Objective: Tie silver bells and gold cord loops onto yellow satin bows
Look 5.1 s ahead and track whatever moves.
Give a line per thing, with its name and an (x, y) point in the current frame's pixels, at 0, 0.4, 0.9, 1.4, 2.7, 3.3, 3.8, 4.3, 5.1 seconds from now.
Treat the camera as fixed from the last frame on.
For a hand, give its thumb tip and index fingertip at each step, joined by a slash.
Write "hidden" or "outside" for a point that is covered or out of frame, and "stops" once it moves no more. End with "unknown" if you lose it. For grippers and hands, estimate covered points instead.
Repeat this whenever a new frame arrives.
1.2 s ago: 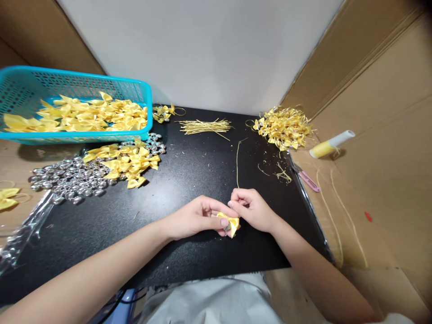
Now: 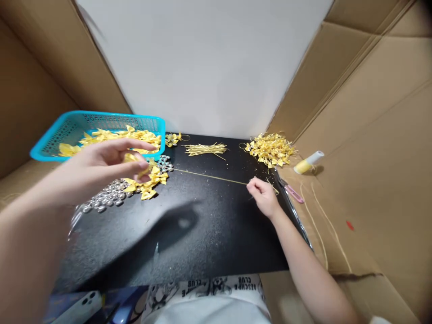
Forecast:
yellow satin bow with silver bell: (140, 167) (124, 177) (133, 184) (215, 233) (220, 232) (225, 238) (223, 242) (221, 246) (221, 246)
long yellow thread with needle: (211, 176) (204, 194) (207, 175) (232, 189) hidden (221, 190) (220, 193) (221, 185) (221, 185)
left hand: (148, 165)/(153, 152) (124, 177)/(132, 166) (147, 182)/(144, 165) (203, 242)/(214, 240) (216, 243)/(224, 236) (220, 252)/(227, 243) (224, 254)/(228, 248) (194, 178)/(196, 174) (188, 177)/(188, 181)
right hand: (247, 184)/(252, 194) (251, 179)/(262, 188) (258, 175)/(259, 180) (249, 146)/(248, 148) unknown

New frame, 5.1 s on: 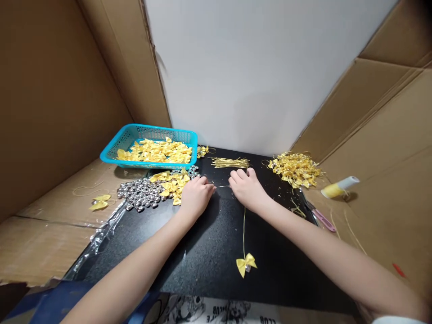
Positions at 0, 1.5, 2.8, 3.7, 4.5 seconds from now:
short gold cord: (222, 186) (240, 201) (238, 210) stops
left hand: (215, 187)/(215, 191) (234, 203)/(237, 200) (238, 205)/(235, 201) (238, 204)/(234, 201) (241, 208)/(240, 205)
right hand: (232, 184)/(231, 183) (250, 206)/(242, 206) (243, 209)/(251, 211) (243, 209)/(246, 211) (245, 207)/(248, 209)

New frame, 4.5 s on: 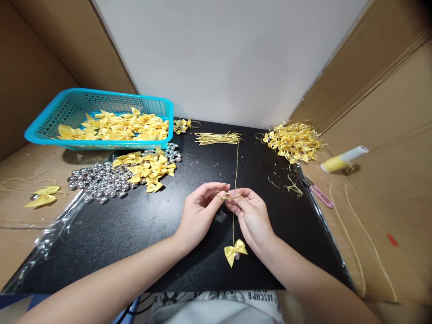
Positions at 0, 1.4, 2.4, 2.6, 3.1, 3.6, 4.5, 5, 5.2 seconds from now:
yellow satin bow with silver bell: (236, 252) (236, 252) (236, 252) (236, 252) (236, 252) (236, 252) (237, 245) (242, 237) (243, 228)
short gold cord: (225, 196) (229, 206) (227, 208) (229, 206) (229, 208) (231, 206) (243, 258) (247, 254) (249, 239)
left hand: (227, 193)/(226, 189) (228, 201)/(228, 202) (225, 200)/(228, 200) (225, 200)/(228, 200) (226, 201)/(227, 200) (225, 202)/(227, 201) (231, 249)/(229, 248) (239, 239)/(238, 243) (244, 225)/(242, 224)
right hand: (231, 192)/(236, 194) (231, 193)/(237, 195) (231, 201)/(228, 195) (235, 200)/(230, 202) (230, 200)/(227, 199) (233, 197)/(230, 202) (248, 246)/(244, 253) (250, 241)/(243, 246) (251, 228)/(246, 233)

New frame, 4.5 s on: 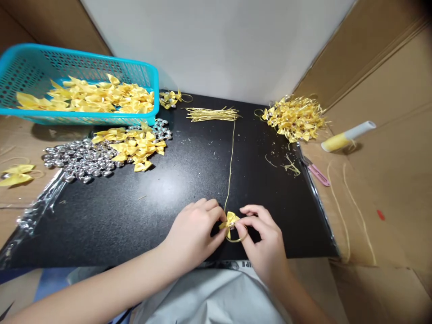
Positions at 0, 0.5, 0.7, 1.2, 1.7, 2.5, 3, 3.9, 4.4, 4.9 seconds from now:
yellow satin bow with silver bell: (231, 222) (235, 214) (236, 205) (236, 199) (236, 202) (235, 200) (236, 201) (236, 202) (230, 206) (227, 215)
short gold cord: (236, 233) (240, 230) (242, 216) (243, 216) (239, 214) (241, 217) (241, 217) (241, 217) (229, 211) (230, 215)
left hand: (225, 226)/(223, 225) (232, 216)/(232, 220) (237, 203)/(236, 202) (237, 203)/(234, 208) (236, 205)/(233, 209) (242, 210)/(233, 209) (241, 209)/(234, 213) (238, 209)/(229, 224) (233, 212)/(223, 221) (235, 220)/(224, 228)
right hand: (242, 223)/(237, 229) (243, 218)/(237, 222) (245, 206)/(240, 211) (245, 204)/(239, 207) (244, 205)/(237, 208) (244, 206)/(237, 208) (244, 206)/(237, 208) (245, 206)/(240, 208) (242, 215)/(229, 205) (239, 211)/(234, 220)

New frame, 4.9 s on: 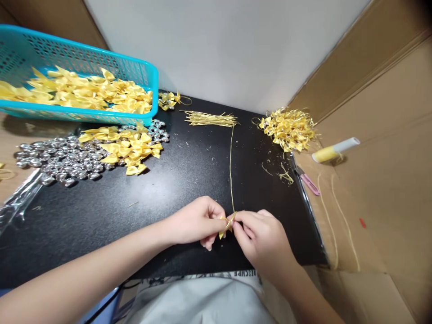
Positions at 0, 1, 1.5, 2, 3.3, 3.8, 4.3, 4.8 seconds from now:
yellow satin bow with silver bell: (226, 225) (220, 197) (205, 169) (187, 149) (178, 180) (189, 176) (206, 144) (226, 172)
long yellow thread with needle: (231, 171) (228, 221) (249, 200) (252, 177) (245, 179) (253, 192) (240, 160) (243, 173)
short gold cord: (227, 223) (226, 194) (205, 168) (181, 144) (168, 191) (178, 188) (180, 163) (211, 180)
left hand: (233, 229)/(221, 237) (221, 197)/(214, 208) (207, 167)/(204, 180) (193, 150)/(189, 160) (173, 185)/(175, 185) (191, 179)/(179, 188) (210, 148)/(191, 159) (229, 176)/(209, 183)
right hand: (237, 220)/(231, 228) (238, 249)/(243, 268) (299, 239)/(291, 241) (324, 214)/(316, 206) (321, 174)/(329, 173) (324, 174)/(325, 173) (266, 144)/(269, 148) (259, 139)/(256, 139)

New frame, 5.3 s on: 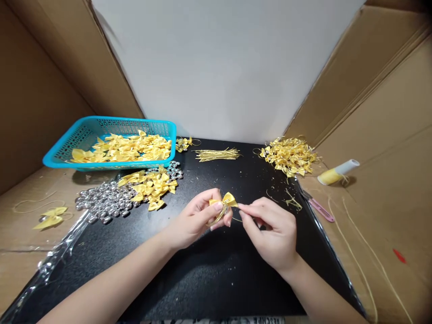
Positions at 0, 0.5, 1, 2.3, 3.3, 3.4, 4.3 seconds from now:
yellow satin bow with silver bell: (224, 203) (226, 207) (226, 210) (225, 215) stops
left hand: (227, 202)/(214, 215) (227, 207)/(217, 219) (226, 206)/(217, 219) (224, 213)/(215, 225) (227, 213)/(214, 225) (226, 213)/(214, 225) (228, 215)/(220, 229)
right hand: (246, 212)/(234, 208) (247, 212)/(236, 210) (245, 213)/(236, 214) (243, 215)/(235, 218) (243, 217)/(233, 223) (243, 217)/(233, 223) (239, 219)/(231, 225)

